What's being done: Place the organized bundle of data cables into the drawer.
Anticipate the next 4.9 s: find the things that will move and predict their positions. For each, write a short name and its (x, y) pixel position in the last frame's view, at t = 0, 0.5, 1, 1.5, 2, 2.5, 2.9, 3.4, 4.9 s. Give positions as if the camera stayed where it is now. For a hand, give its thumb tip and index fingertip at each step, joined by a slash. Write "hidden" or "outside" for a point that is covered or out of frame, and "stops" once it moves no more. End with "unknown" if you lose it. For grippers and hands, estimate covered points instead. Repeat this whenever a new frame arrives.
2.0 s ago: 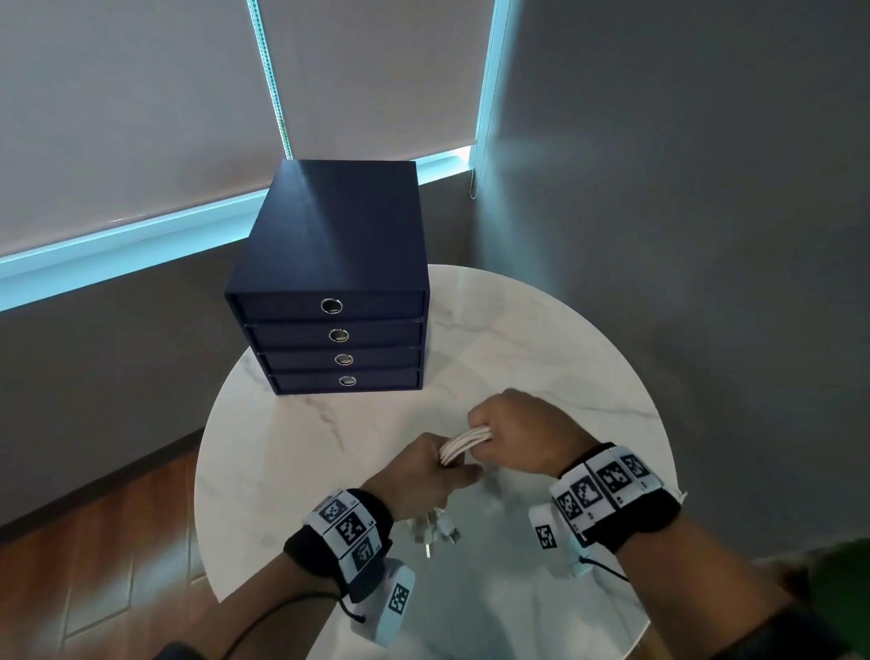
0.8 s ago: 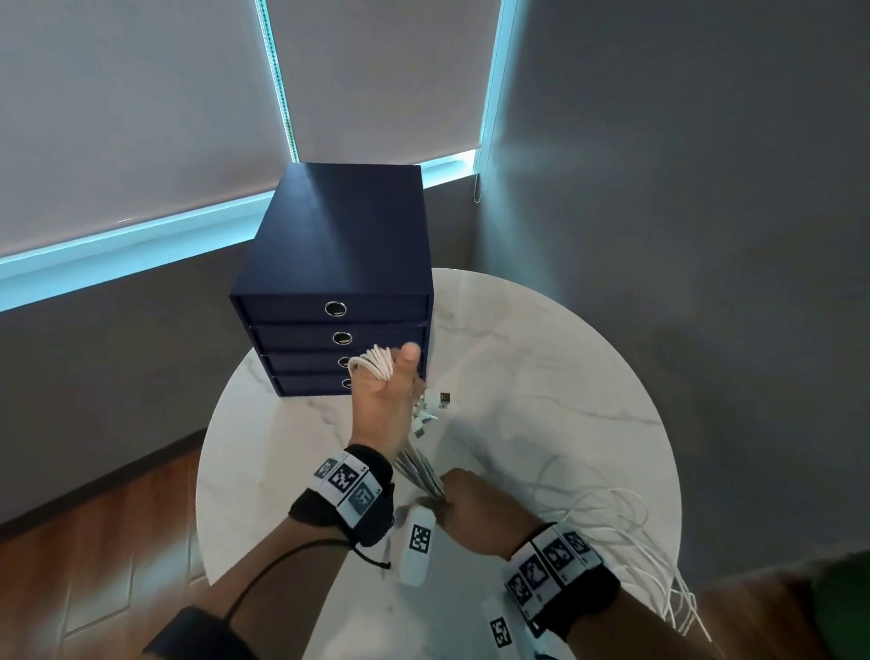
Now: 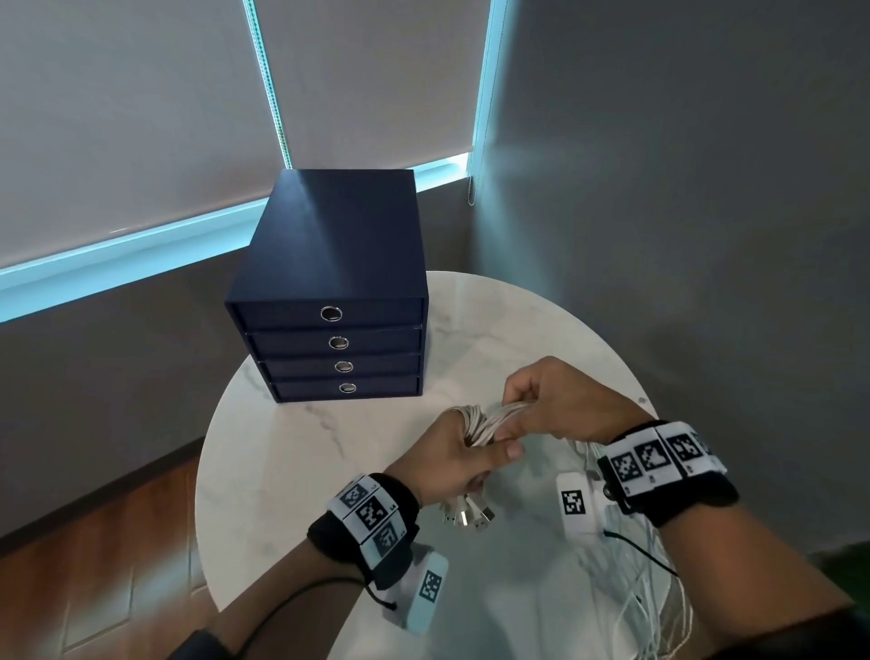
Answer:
bundle of white data cables: (478, 430) (474, 419) (479, 437) (460, 413) (475, 396) (476, 388) (443, 360) (412, 373) (461, 436)
left hand: (520, 447)/(492, 467) (513, 430)/(499, 456) (481, 411)/(468, 443) (447, 381)/(433, 406) (452, 353)/(443, 381) (450, 341)/(439, 375) (422, 327)/(424, 361) (448, 370)/(431, 377) (468, 454)/(459, 439)
right hand: (497, 435)/(514, 426) (474, 407)/(455, 386) (464, 389)/(475, 411) (477, 406)/(493, 422) (457, 422)/(460, 421) (463, 425)/(454, 420) (436, 445)/(450, 437) (424, 489)/(432, 490) (511, 424)/(498, 420)

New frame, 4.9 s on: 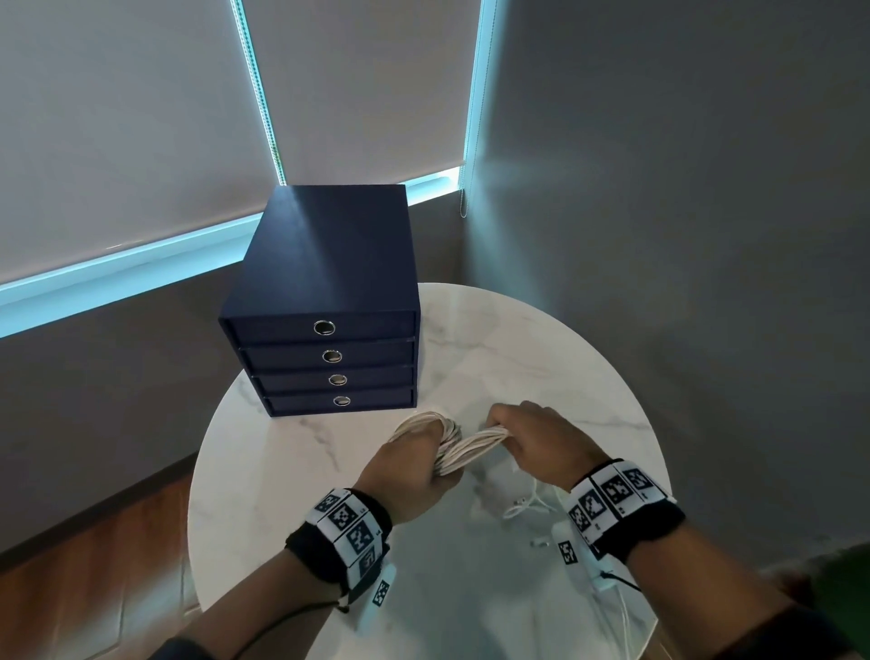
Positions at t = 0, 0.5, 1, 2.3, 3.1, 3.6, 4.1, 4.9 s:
bundle of white data cables: (454, 448) (491, 433) (478, 421) (405, 388) (377, 375) (379, 373) (393, 380) (434, 404)
left hand: (462, 466)/(452, 450) (493, 416)/(485, 442) (457, 382)/(460, 411) (444, 390)/(416, 389) (418, 367)/(390, 371) (423, 370)/(394, 371) (447, 399)/(406, 384) (462, 473)/(434, 411)
right hand: (503, 435)/(490, 431) (494, 402)/(502, 403) (460, 428)/(462, 406) (426, 472)/(425, 482) (450, 477)/(440, 476) (449, 489)/(432, 482) (433, 455)/(423, 466) (443, 447)/(432, 451)

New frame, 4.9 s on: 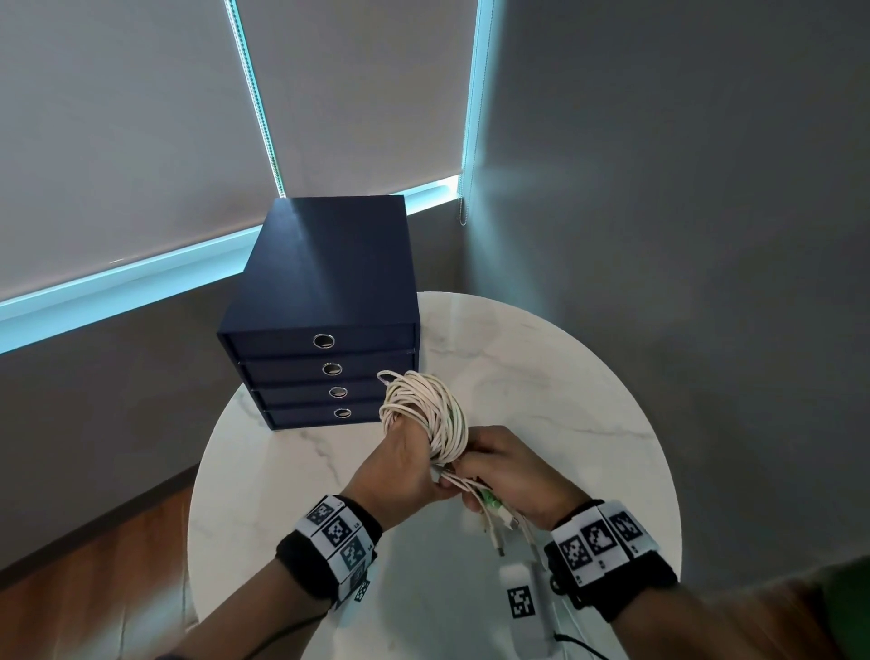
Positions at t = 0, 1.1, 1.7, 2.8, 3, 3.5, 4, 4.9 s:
bundle of white data cables: (435, 418) (377, 416) (408, 409) (418, 414) (423, 419) (394, 419) (449, 445) (448, 449)
left hand: (464, 488)/(435, 424) (378, 464)/(372, 433) (387, 465)/(398, 418) (399, 472)/(410, 425) (409, 472)/(414, 432) (401, 450)/(385, 421) (436, 464)/(439, 479) (443, 474)/(446, 460)
right hand: (444, 463)/(433, 467) (494, 429)/(508, 443) (428, 468)/(427, 468) (442, 493)/(445, 494) (453, 478)/(437, 480) (434, 494)/(459, 419) (469, 494)/(425, 429) (465, 483)/(475, 477)

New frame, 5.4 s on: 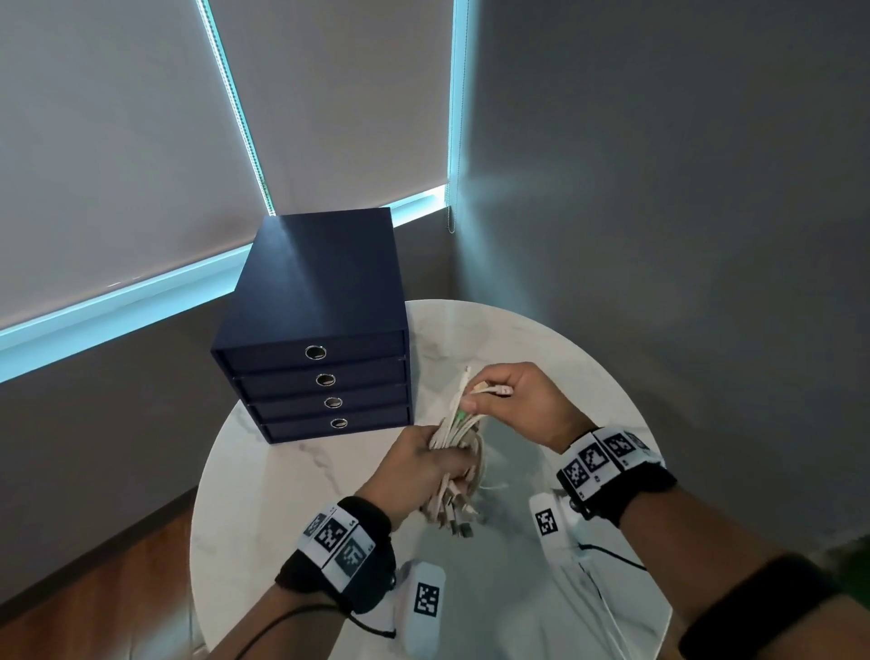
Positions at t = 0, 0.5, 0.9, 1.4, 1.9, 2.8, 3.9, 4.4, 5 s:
bundle of white data cables: (457, 441) (453, 444) (415, 416) (354, 405) (340, 402) (428, 451) (413, 413) (380, 416) (455, 450)
left hand: (469, 462)/(465, 468) (459, 421)/(454, 427) (409, 389)/(399, 398) (365, 393)/(363, 393) (346, 384)/(341, 386) (426, 414)/(437, 448) (408, 386)/(406, 404) (383, 404)/(389, 424) (455, 418)/(456, 442)
right hand: (462, 403)/(466, 401) (475, 375)/(487, 422) (445, 457)/(439, 470) (426, 494)/(426, 511) (434, 509)/(432, 517) (445, 418)/(445, 431) (451, 443)/(442, 453) (418, 493)/(422, 514) (453, 381)/(456, 386)

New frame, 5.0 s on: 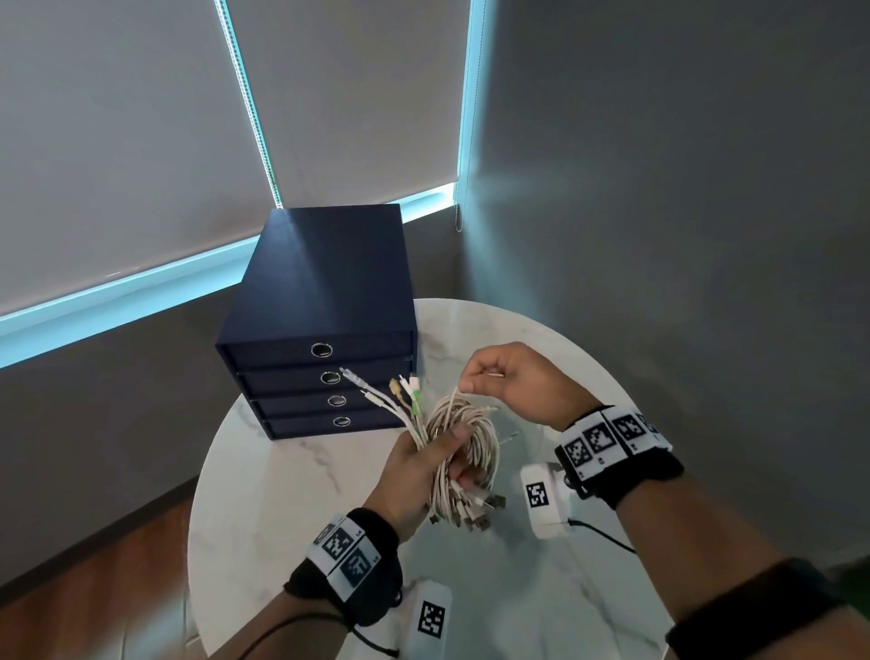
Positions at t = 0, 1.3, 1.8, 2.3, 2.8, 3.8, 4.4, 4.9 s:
bundle of white data cables: (462, 456) (431, 448) (441, 441) (431, 436) (426, 462) (426, 458) (351, 507) (286, 512)
left hand: (464, 424)/(464, 448) (432, 405)/(454, 420) (439, 425)/(420, 452) (431, 436)/(430, 420) (407, 451)/(406, 444) (434, 462)/(430, 457) (329, 501)/(326, 505) (268, 514)/(262, 518)
right hand: (462, 385)/(465, 391) (429, 425)/(431, 425) (467, 386)/(446, 398) (446, 428)/(436, 422) (432, 439)/(428, 446) (447, 431)/(447, 427) (356, 462)/(359, 495) (334, 450)/(322, 453)

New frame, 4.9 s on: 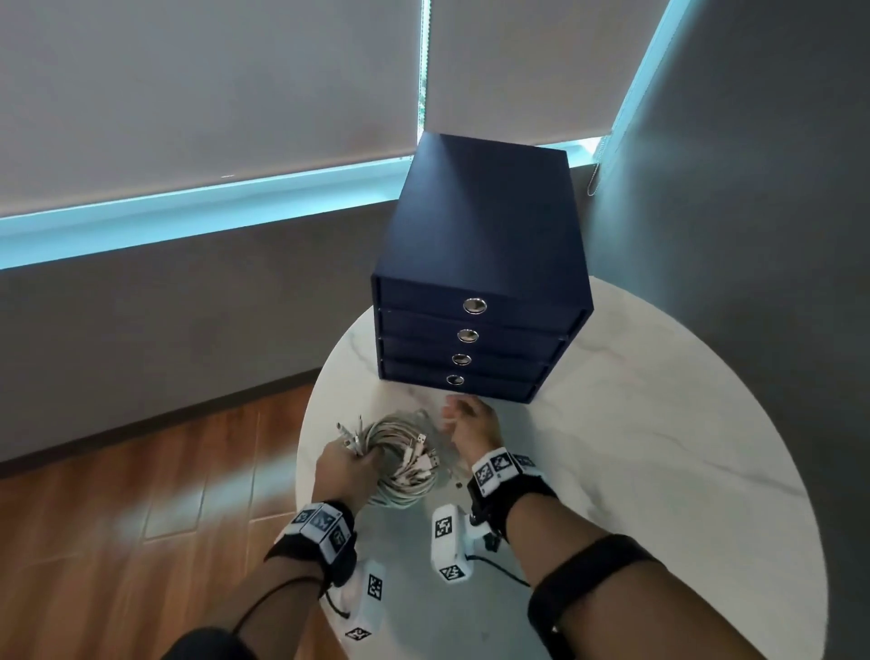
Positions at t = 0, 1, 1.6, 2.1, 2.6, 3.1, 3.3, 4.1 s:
bundle of white data cables: (398, 460) (417, 430) (465, 415) (466, 409) (452, 408) stops
navy blue drawer with ring pull: (455, 380) (476, 434) (451, 461) (443, 463) (443, 463) (443, 463) (443, 463) (447, 441)
left hand: (380, 456)/(376, 459) (401, 412)/(402, 416) (451, 398)/(439, 402) (465, 393)/(422, 371) (440, 400)/(417, 374) (433, 409)/(428, 396) (438, 433)/(447, 394) (454, 440)/(438, 379)
right hand: (451, 410)/(440, 410) (450, 451)/(435, 459) (442, 492)/(432, 474) (446, 519)/(434, 473) (445, 447)/(469, 392) (446, 462)/(470, 395) (447, 469)/(468, 400) (453, 453)/(472, 392)

